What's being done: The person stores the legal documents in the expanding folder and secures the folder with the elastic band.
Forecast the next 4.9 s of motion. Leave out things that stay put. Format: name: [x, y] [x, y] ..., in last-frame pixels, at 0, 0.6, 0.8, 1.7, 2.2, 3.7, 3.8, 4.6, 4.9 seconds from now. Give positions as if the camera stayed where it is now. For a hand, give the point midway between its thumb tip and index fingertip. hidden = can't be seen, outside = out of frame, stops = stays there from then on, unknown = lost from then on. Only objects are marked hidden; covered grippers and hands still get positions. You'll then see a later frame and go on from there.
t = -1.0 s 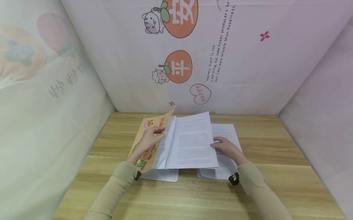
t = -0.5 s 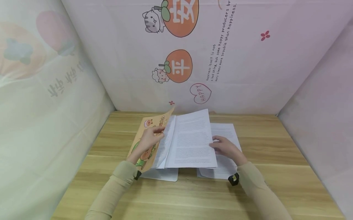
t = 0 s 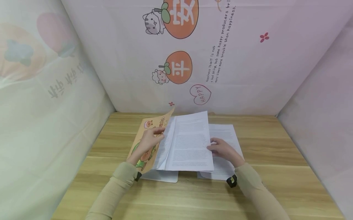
stack of printed white documents: [188, 142] [188, 143] [186, 143] [186, 144] [182, 141] [183, 143] [182, 143] [179, 145] [178, 144]
right hand: [210, 147] [210, 148] [209, 148] [209, 149] [205, 146] [206, 148] [204, 147] [202, 145] [204, 144]

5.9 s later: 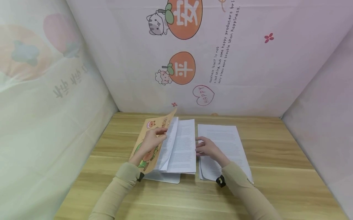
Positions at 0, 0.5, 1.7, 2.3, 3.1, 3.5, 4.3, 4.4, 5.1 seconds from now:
right hand: [199, 145] [194, 144] [188, 146] [184, 145] [181, 145] [179, 145] [178, 145] [179, 145] [194, 143]

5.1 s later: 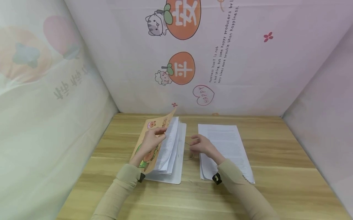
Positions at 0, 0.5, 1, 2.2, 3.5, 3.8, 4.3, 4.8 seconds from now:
right hand: [194, 143] [208, 144] [220, 145] [242, 148] [244, 154] stops

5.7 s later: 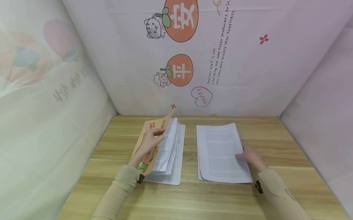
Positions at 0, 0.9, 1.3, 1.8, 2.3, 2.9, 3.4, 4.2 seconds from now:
stack of printed white documents: [222, 152] [221, 151] [220, 148] [219, 146] [212, 145] [205, 144] [201, 145] [200, 143]
right hand: [242, 153] [246, 149] [246, 149] [244, 148] [237, 148] [230, 147] [225, 147] [224, 146]

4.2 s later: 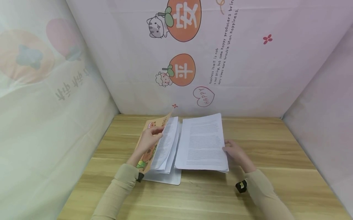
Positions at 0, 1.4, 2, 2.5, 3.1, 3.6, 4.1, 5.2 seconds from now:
stack of printed white documents: [201, 143] [193, 146] [193, 147] [191, 148] [186, 148] [184, 151] [181, 149] [179, 148]
right hand: [226, 146] [216, 148] [216, 150] [214, 149] [208, 149] [207, 148] [203, 146] [196, 145]

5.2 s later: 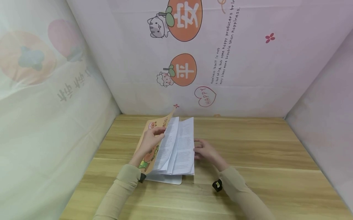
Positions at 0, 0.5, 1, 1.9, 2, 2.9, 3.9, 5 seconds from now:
left hand: [168, 132] [168, 132] [168, 132] [168, 131] [168, 132] [168, 132] [173, 135] [174, 145]
right hand: [197, 145] [194, 147] [189, 146] [187, 149] [187, 149] [184, 150] [187, 150] [200, 151]

